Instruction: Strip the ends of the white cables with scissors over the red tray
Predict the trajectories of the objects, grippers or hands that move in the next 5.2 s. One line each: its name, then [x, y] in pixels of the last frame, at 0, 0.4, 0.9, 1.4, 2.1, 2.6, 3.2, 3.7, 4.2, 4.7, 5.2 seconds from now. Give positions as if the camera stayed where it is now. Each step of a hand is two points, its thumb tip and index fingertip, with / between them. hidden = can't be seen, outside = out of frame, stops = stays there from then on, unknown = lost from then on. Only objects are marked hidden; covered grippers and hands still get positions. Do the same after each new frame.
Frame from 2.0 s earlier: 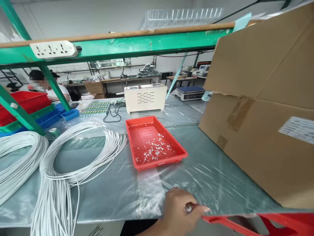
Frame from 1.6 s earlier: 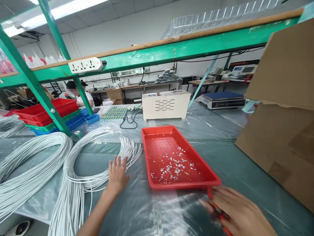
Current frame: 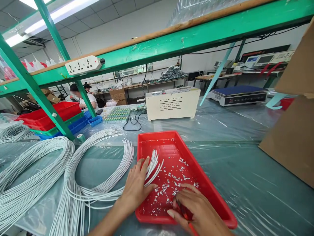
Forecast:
orange-handled scissors: [185, 214] [187, 182] [189, 182] [191, 186] [193, 194] [194, 197] [195, 199] [193, 201] [197, 195] [195, 191] [182, 205]
bunch of white cables: [104, 195] [108, 193] [112, 190] [113, 187] [117, 185] [119, 185] [118, 186] [118, 186] [119, 186] [118, 185] [117, 184]
left hand: [153, 185]/[149, 159] [152, 176]/[156, 173] [172, 179]/[168, 191] [171, 178]/[172, 179] [174, 180]/[177, 187] [177, 184]/[178, 191] [175, 188]/[178, 190] [173, 187]/[176, 190] [174, 186]/[178, 186] [176, 188]/[180, 195] [174, 180]/[185, 205]
right hand: [171, 209]/[177, 214] [173, 177]/[179, 181] [173, 177]/[173, 177] [173, 181]/[176, 183] [179, 189]/[199, 199] [181, 190]/[200, 201] [181, 195]/[203, 204] [179, 194]/[201, 205] [179, 189]/[185, 192] [178, 184]/[184, 190] [185, 197]/[174, 199]

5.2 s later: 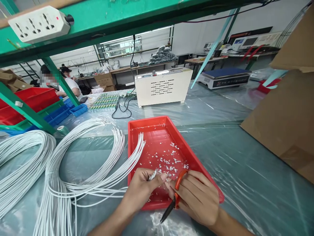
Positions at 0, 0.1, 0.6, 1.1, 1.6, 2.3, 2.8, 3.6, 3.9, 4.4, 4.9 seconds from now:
orange-handled scissors: [176, 195] [173, 194] [180, 193] [178, 181] [169, 187] [179, 182] [186, 182] [188, 178] [189, 182] [187, 180] [184, 187]
left hand: [167, 171]/[179, 196] [167, 171]/[174, 189] [166, 175]/[164, 193] [161, 171]/[158, 192] [155, 166]/[149, 188] [156, 167]/[154, 183] [165, 175]/[162, 176] [169, 178]/[170, 184] [168, 180]/[173, 180] [174, 192]/[184, 194] [166, 174]/[171, 185]
right hand: [178, 185]/[168, 189] [177, 185]/[168, 190] [168, 183]/[169, 192] [163, 177]/[175, 191] [155, 185]/[161, 197] [167, 179]/[161, 171] [170, 175]/[171, 178] [166, 178]/[170, 176] [169, 178]/[172, 180] [172, 173]/[175, 175] [163, 181]/[166, 185]

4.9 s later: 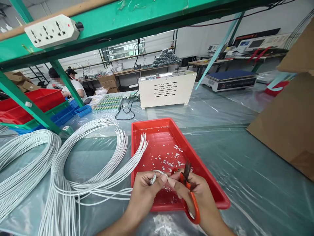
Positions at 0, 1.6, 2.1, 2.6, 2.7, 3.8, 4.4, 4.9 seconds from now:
orange-handled scissors: [188, 189] hidden hidden hidden [176, 202] [192, 187] [193, 183] [194, 184]
left hand: [171, 175]/[175, 186] [157, 170]/[153, 177] [158, 171]/[155, 180] [156, 168]/[154, 179] [156, 168]/[154, 179] [163, 179]/[168, 169] [166, 185]/[171, 179] [166, 186]/[174, 181]

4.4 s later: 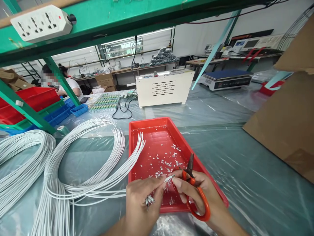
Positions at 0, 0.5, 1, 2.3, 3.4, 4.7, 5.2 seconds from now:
orange-handled scissors: [192, 185] [193, 186] [193, 185] [198, 178] [186, 198] hidden hidden
left hand: [164, 187]/[170, 181] [164, 188]/[173, 184] [166, 188]/[174, 181] [168, 189]/[176, 187] [168, 179]/[175, 192] [151, 170]/[160, 183] [152, 171]/[159, 184]
right hand: [170, 179]/[169, 179] [172, 182]/[178, 186] [173, 182]/[178, 183] [185, 170]/[184, 172] [168, 188]/[172, 198] unknown

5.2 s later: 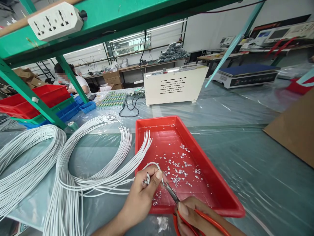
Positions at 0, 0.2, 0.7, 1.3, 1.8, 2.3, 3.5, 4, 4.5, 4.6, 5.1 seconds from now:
orange-handled scissors: hidden hidden [183, 209] [196, 198] [193, 201] [191, 203] [185, 200] [199, 200] [204, 196] [201, 197] [207, 193]
left hand: [160, 170]/[167, 184] [161, 170]/[166, 185] [161, 168]/[172, 183] [173, 182]/[180, 184] [175, 185]/[183, 186] [175, 184]/[181, 196] [175, 185]/[181, 202] [170, 177]/[171, 194] [167, 180]/[173, 177] [171, 183]/[179, 176] [170, 188]/[179, 187]

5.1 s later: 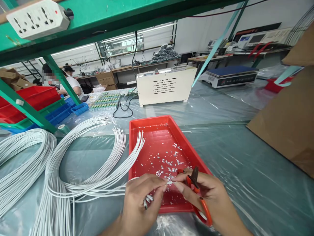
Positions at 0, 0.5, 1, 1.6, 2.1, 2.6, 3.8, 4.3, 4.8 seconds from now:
orange-handled scissors: [196, 190] [196, 188] [193, 194] [194, 199] [184, 198] [183, 215] [181, 212] [185, 207] [182, 213]
bunch of white cables: [98, 187] [99, 188] [98, 189] [98, 190] [93, 197] [89, 200] [101, 185] [100, 187] [99, 188]
left hand: [162, 189]/[170, 187] [166, 189]/[175, 183] [163, 191]/[174, 186] [168, 179]/[176, 196] [162, 176]/[166, 186] [155, 173]/[163, 179] [154, 169]/[163, 179] [155, 171]/[161, 179] [159, 176]/[159, 187]
right hand: [175, 183]/[173, 187] [172, 188]/[171, 184] [187, 189]/[175, 184] [178, 185]/[177, 189] [162, 197]/[167, 197] [174, 211]/[175, 227] [173, 204]/outside [175, 214]/[193, 233] [174, 209]/outside

